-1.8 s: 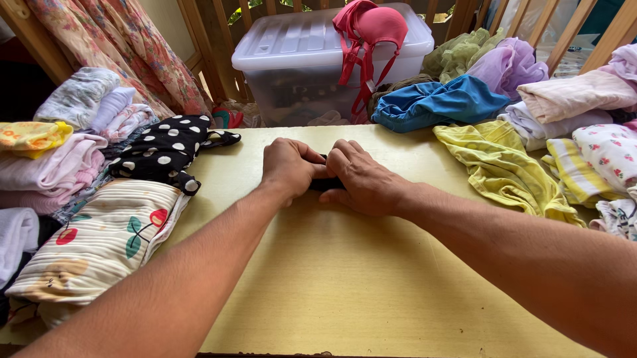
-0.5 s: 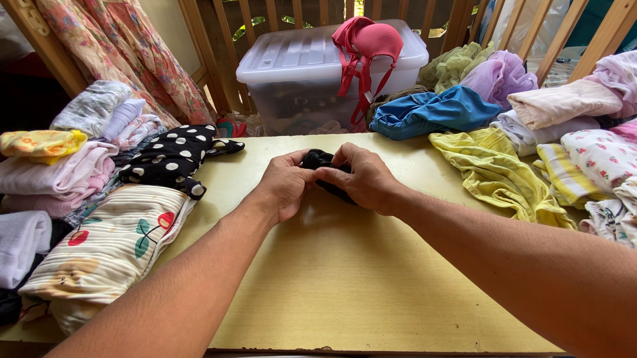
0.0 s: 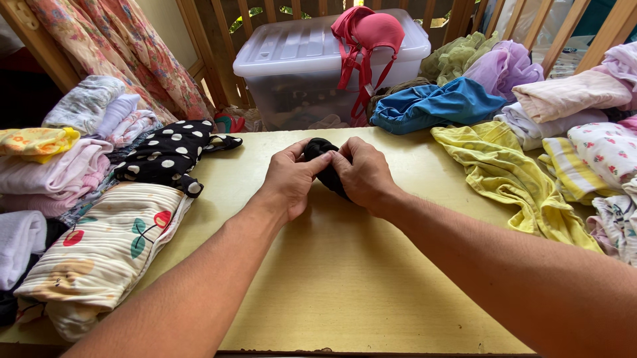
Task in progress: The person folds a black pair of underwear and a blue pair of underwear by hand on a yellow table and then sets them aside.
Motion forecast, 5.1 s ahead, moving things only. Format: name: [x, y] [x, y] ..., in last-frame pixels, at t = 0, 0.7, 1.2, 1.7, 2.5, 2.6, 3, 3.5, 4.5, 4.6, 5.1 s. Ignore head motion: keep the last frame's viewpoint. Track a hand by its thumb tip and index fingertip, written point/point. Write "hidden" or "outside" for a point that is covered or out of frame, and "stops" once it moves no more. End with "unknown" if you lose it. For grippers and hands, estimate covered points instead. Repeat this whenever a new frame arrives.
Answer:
black underwear: [326, 166] [328, 172] [331, 144] [342, 109] [334, 128] [333, 124] [330, 120] [327, 110] [338, 127] [346, 128] [358, 127]
left hand: [327, 156]/[327, 142] [324, 143]/[334, 147] [308, 127]/[326, 135] [351, 134]/[353, 139] [329, 137]/[332, 130] [318, 127]/[323, 122] [323, 119]/[327, 106] [327, 110]/[334, 108] [343, 88]/[354, 95] [330, 98]/[333, 110] [354, 155]/[367, 146]
right hand: [330, 154]/[338, 161] [323, 157]/[342, 162] [336, 110]/[344, 122] [352, 94]/[372, 101] [346, 90]/[352, 104] [352, 84]/[347, 97] [340, 95]/[337, 104] [324, 103]/[325, 112] [349, 81]/[340, 103] [359, 82]/[350, 102] [380, 82]/[365, 95]

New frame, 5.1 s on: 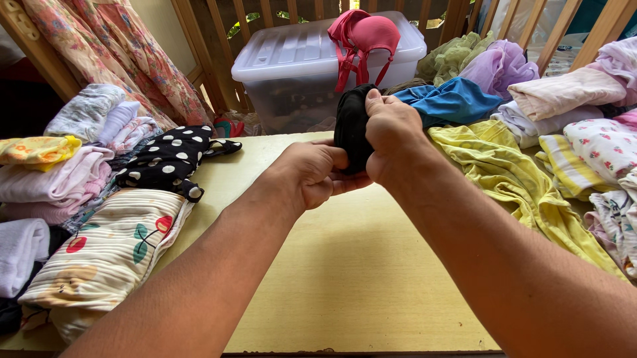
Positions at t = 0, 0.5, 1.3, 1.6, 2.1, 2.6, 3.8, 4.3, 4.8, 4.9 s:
black underwear: [353, 129] [356, 118] [337, 126] [336, 132] [340, 119] [349, 128] [360, 137] [367, 133] [364, 130] [363, 125]
left hand: [351, 157]/[363, 147] [356, 159]/[369, 123] [312, 113]/[336, 112] [326, 130]/[339, 129] [335, 112]/[346, 116] [335, 87]/[340, 100] [365, 154]/[368, 117] [362, 152]/[371, 108] [357, 133]/[366, 124] [353, 111]/[356, 107]
right hand: [374, 84]/[360, 97] [383, 79]/[370, 95] [349, 83]/[328, 96] [349, 106]/[360, 101] [344, 107]/[342, 116] [361, 85]/[359, 109] [380, 89]/[364, 113] [396, 88]/[376, 103] [387, 95]/[359, 99] [383, 94]/[353, 96]

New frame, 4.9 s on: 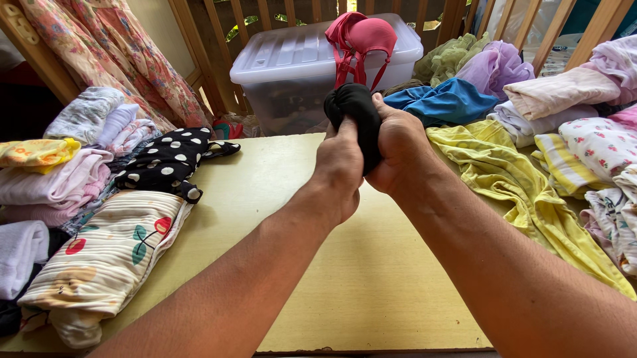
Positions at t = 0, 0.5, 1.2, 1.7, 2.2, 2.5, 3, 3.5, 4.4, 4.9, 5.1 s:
black underwear: [359, 124] [334, 120] [339, 115] [344, 136] [356, 134] [360, 137] [355, 136] [352, 131] [340, 109] [334, 144] [340, 149]
left hand: [349, 111]/[352, 107] [326, 122]/[341, 124] [341, 114]/[341, 109] [323, 89]/[337, 103] [347, 103]/[349, 94] [364, 147]/[376, 148] [364, 169]/[363, 134] [342, 134]/[352, 126] [328, 108]/[347, 118] [326, 98]/[328, 92] [327, 96]/[327, 100]
right hand: [379, 94]/[349, 96] [353, 94]/[329, 101] [348, 96]/[334, 115] [350, 85]/[336, 113] [374, 81]/[352, 105] [375, 90]/[360, 118] [387, 91]/[362, 110] [367, 87]/[363, 110] [336, 100]/[334, 118] [339, 101]/[339, 133] [345, 98]/[332, 119]

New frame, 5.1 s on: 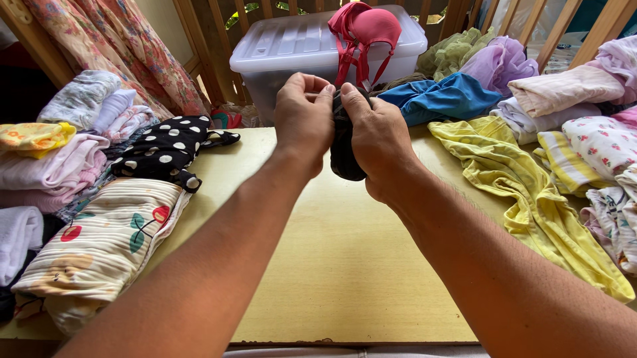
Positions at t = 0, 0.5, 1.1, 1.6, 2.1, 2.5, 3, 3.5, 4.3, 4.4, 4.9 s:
black underwear: [342, 139] [353, 125] [360, 111] [361, 119] [362, 104] [354, 118] [351, 141] [353, 136] [374, 130] [371, 128] [356, 145]
left hand: [331, 84]/[330, 88] [363, 155]/[372, 153] [341, 137]/[349, 134] [355, 150]/[360, 134] [366, 169]/[355, 115] [339, 85]/[342, 83] [342, 116]/[337, 99] [342, 112]/[348, 109] [379, 123]/[382, 152] [386, 135]/[381, 171] [369, 139]/[372, 159]
right hand: [350, 86]/[335, 108] [366, 83]/[369, 112] [384, 58]/[375, 86] [378, 67]/[364, 95] [375, 70]/[370, 80] [344, 92]/[352, 103] [342, 118]/[347, 126] [346, 102]/[363, 128] [379, 82]/[373, 95] [373, 75]/[367, 87] [374, 79]/[381, 96]

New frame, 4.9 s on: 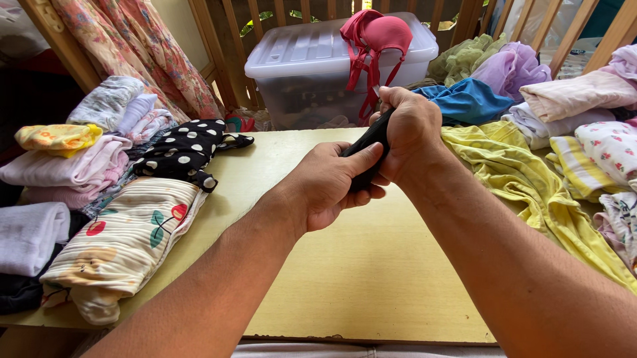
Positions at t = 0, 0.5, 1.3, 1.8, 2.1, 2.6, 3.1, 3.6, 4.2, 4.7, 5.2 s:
black underwear: [368, 147] [225, 151] outside outside stops
blue underwear: [463, 101] [463, 101] [463, 101] [463, 101] [463, 101] [421, 92] [364, 92] [335, 172] [342, 177] [346, 152] [358, 148]
left hand: [380, 142]/[382, 162] [237, 138]/[246, 136] outside [97, 136]/[77, 128] [224, 117]/[214, 111] [332, 132]/[330, 130] [356, 133]/[324, 80] [307, 118]/[331, 137] [330, 154]/[321, 164] [283, 65]/[326, 73] [282, 72]/[306, 89]
right hand: [385, 84]/[391, 101] [241, 116]/[259, 105] [2, 181]/[23, 172] [106, 148]/[119, 147] [235, 116]/[241, 115] [388, 122]/[393, 101] [396, 38]/[387, 40] [374, 150]/[388, 155] [371, 76]/[375, 68] [352, 122]/[330, 134] [368, 86]/[352, 83]

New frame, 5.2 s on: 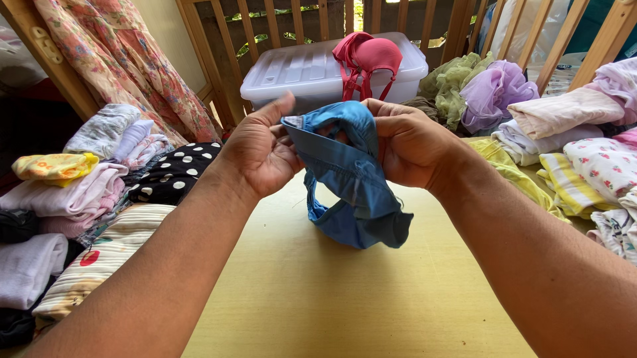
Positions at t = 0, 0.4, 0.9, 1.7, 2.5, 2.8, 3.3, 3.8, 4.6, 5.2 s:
blue underwear: [348, 174] [354, 154] [358, 181] [346, 106] [340, 158] [329, 97] [334, 208] [318, 147] [321, 127] [328, 127]
left hand: [279, 102]/[302, 116] [286, 148]/[272, 130] [320, 128]/[337, 86] [255, 119]/[276, 81] [244, 142]/[266, 150] [252, 134]/[258, 97] [337, 142]/[341, 38] [265, 37]/[273, 32] [204, 93]/[231, 103] [245, 118]/[229, 119]
right hand: [357, 114]/[343, 111] [410, 73]/[408, 59] [331, 152]/[342, 147] [442, 79]/[420, 70] [419, 145]/[390, 136] [391, 104]/[396, 68] [327, 125]/[328, 98] [370, 171]/[369, 143] [418, 85]/[391, 87] [425, 88]/[420, 89]

